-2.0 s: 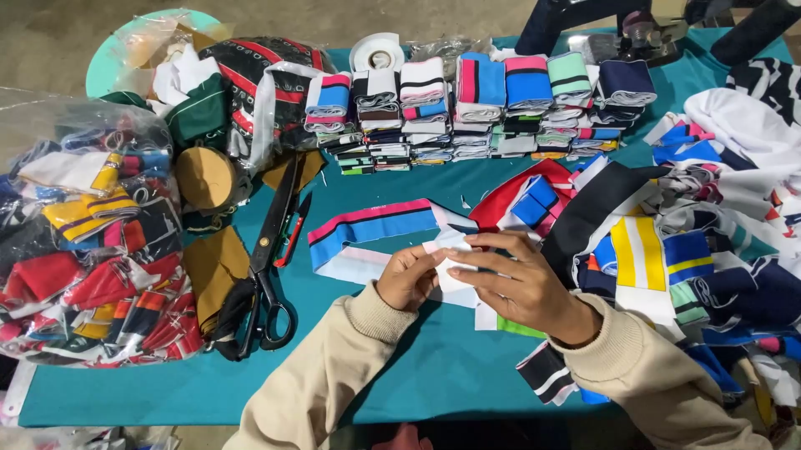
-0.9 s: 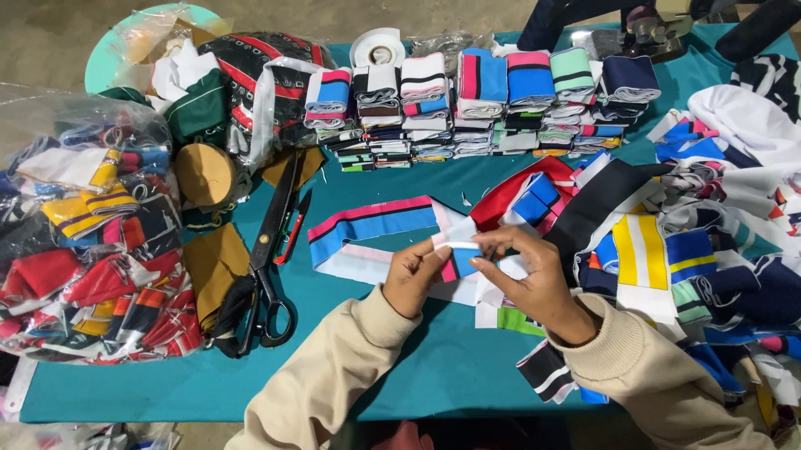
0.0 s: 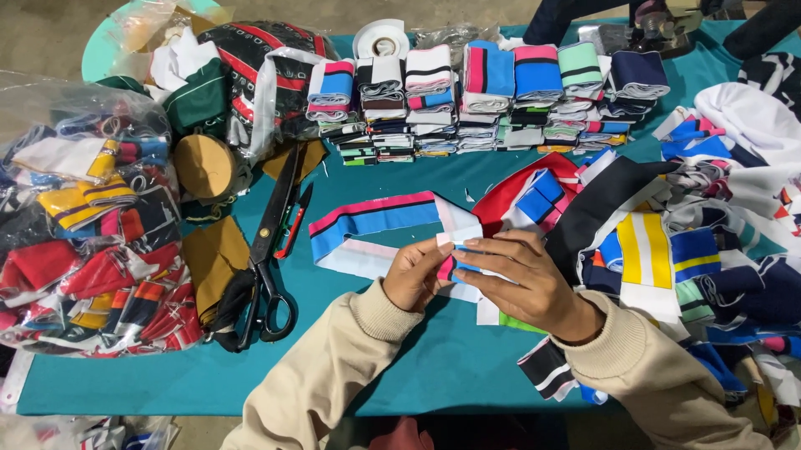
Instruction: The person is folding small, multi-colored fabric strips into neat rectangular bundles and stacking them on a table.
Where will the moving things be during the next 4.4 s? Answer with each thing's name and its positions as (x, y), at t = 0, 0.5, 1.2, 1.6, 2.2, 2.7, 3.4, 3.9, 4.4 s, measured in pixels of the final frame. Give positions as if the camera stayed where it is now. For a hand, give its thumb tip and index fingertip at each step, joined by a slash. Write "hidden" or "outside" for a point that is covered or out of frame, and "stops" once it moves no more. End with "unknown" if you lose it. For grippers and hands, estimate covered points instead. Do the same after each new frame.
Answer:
pink, black and blue striped fabric strip: (451, 238) (452, 241) (456, 245) (452, 247) (445, 236) (444, 239) (450, 248) (451, 246) (451, 256)
left hand: (451, 246)/(462, 239) (448, 242)/(461, 244) (458, 257)/(463, 243) (449, 244)/(453, 245) (451, 251)/(455, 256) (450, 252)/(459, 256) (471, 259)/(463, 273) (452, 240)/(466, 244) (448, 248)/(444, 264)
right hand: (471, 273)/(459, 279) (478, 251)/(471, 252) (480, 246)/(478, 238) (473, 274)/(473, 255) (473, 263)/(445, 271) (465, 279)/(447, 284) (471, 262)/(466, 244) (470, 257)/(467, 247) (473, 266)/(451, 271)

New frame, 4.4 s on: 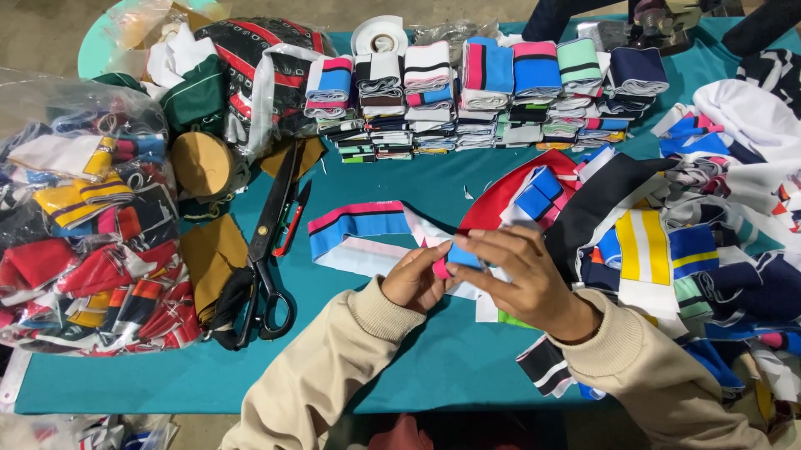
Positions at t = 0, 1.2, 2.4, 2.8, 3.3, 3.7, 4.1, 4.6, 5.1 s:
left hand: (448, 246)/(444, 262) (457, 241)/(442, 271) (439, 245)/(436, 252) (443, 249)/(449, 259) (438, 237)/(434, 272) (447, 236)/(439, 265) (465, 256)/(466, 262) (451, 253)/(456, 254) (446, 248)/(449, 259)
right hand: (473, 264)/(451, 269) (472, 262)/(461, 248) (473, 259)/(455, 263) (471, 262)/(451, 272) (462, 279)/(451, 277) (471, 262)/(465, 248) (468, 256)/(466, 247) (475, 248)/(474, 240) (465, 268)/(450, 276)

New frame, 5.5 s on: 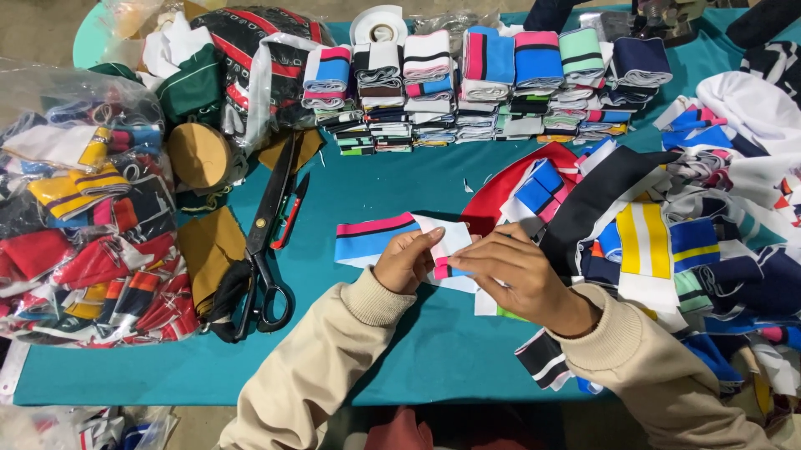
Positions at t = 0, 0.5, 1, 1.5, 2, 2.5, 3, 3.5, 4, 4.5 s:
left hand: (449, 225)/(440, 249) (470, 259)/(465, 265) (452, 240)/(457, 244) (444, 239)/(448, 251) (449, 234)/(440, 247) (439, 238)/(435, 256) (445, 227)/(455, 210) (447, 230)/(457, 212) (438, 231)/(440, 245) (445, 234)/(438, 264)
right hand: (462, 266)/(453, 269) (472, 247)/(469, 234) (474, 238)/(472, 229) (464, 260)/(458, 243) (464, 266)/(453, 272) (464, 259)/(453, 256) (475, 243)/(475, 221) (465, 247)/(460, 240) (465, 251)/(444, 255) (464, 264)/(452, 267)

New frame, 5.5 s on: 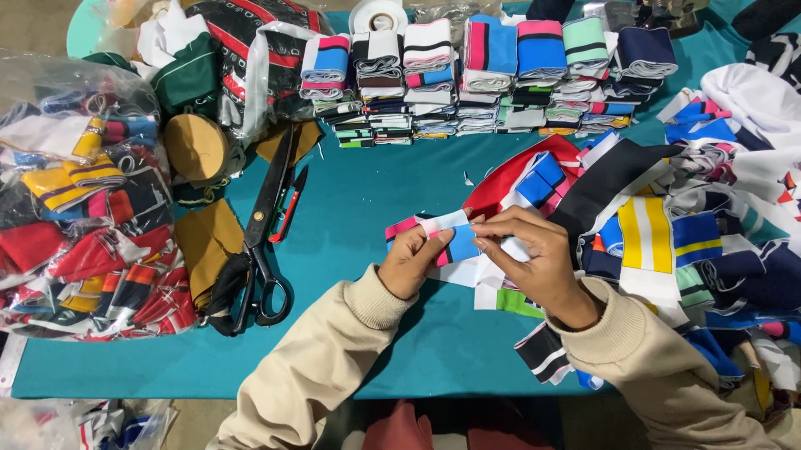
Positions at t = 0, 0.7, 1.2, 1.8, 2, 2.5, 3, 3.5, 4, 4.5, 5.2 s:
left hand: (452, 231)/(463, 221) (445, 228)/(455, 242) (449, 222)/(462, 219) (447, 229)/(451, 214) (445, 217)/(448, 203) (448, 224)/(452, 212) (440, 232)/(448, 241) (476, 235)/(478, 235) (460, 223)/(470, 213) (442, 231)/(450, 240) (451, 224)/(465, 219)
right hand: (472, 237)/(467, 230) (470, 252)/(457, 261) (470, 249)/(464, 237) (479, 234)/(479, 220) (468, 242)/(465, 230) (460, 260)/(464, 233) (461, 260)/(449, 269) (469, 245)/(464, 234) (472, 238)/(469, 235) (465, 251)/(449, 259) (472, 245)/(468, 228)

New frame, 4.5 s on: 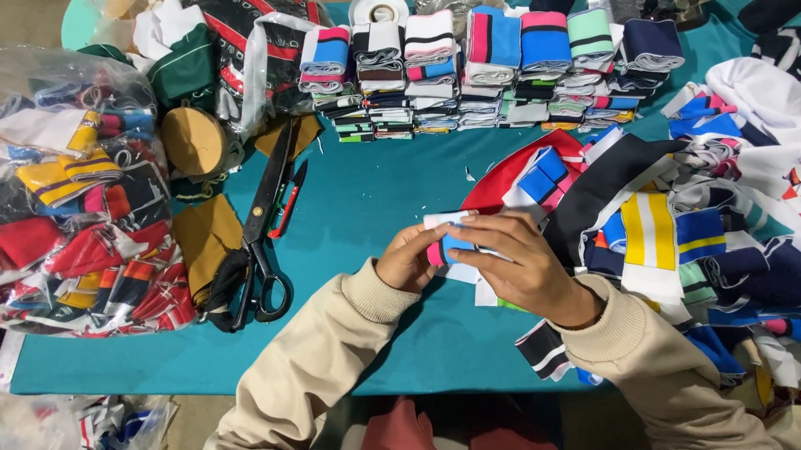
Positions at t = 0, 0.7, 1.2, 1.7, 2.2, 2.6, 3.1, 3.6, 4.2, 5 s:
pink, black and blue striped fabric strip: (449, 240) (463, 233) (454, 229) (449, 227) (453, 234) (452, 239) (462, 231) (453, 228) (452, 232) (457, 223)
left hand: (444, 227)/(452, 236) (453, 219)/(468, 215) (461, 221)/(463, 212) (453, 218)/(451, 217) (450, 222)/(459, 225) (446, 217)/(461, 214) (465, 238)/(465, 213) (451, 224)/(454, 207) (450, 224)/(457, 210) (445, 222)/(443, 210)
right hand: (467, 247)/(451, 255) (474, 241)/(470, 224) (476, 234)/(472, 225) (468, 245)/(469, 236) (463, 247)/(452, 253) (465, 252)/(457, 257) (476, 236)/(476, 221) (465, 253)/(466, 238) (471, 246)/(459, 251) (476, 239)/(487, 212)

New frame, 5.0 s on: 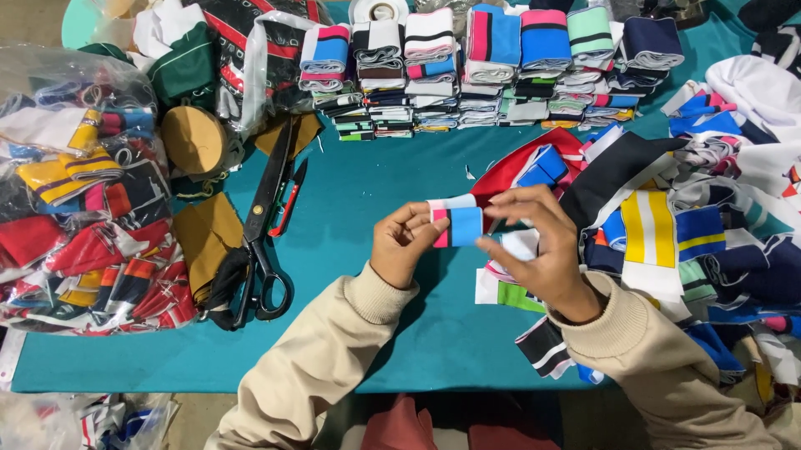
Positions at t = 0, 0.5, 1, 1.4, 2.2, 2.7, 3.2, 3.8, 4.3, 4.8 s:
pink, black and blue striped fabric strip: (457, 222) (457, 227) (459, 229) (458, 224) (454, 229) (454, 233) (460, 232) (462, 246) (467, 236) (421, 206)
left hand: (444, 221)/(442, 210) (449, 226)/(449, 214) (445, 221)/(455, 216) (454, 230)/(455, 215) (453, 226)/(460, 214) (445, 222)/(455, 214) (462, 235)/(467, 215) (461, 238)/(462, 222) (450, 240)/(455, 220) (414, 203)/(411, 200)
right hand: (476, 238)/(486, 211) (471, 239)/(464, 250) (471, 242)/(467, 233) (480, 228)/(483, 218) (477, 243)/(457, 250) (472, 247)/(463, 239) (476, 234)/(477, 219) (469, 240)/(466, 231) (481, 233)/(481, 226) (483, 231)/(484, 223)

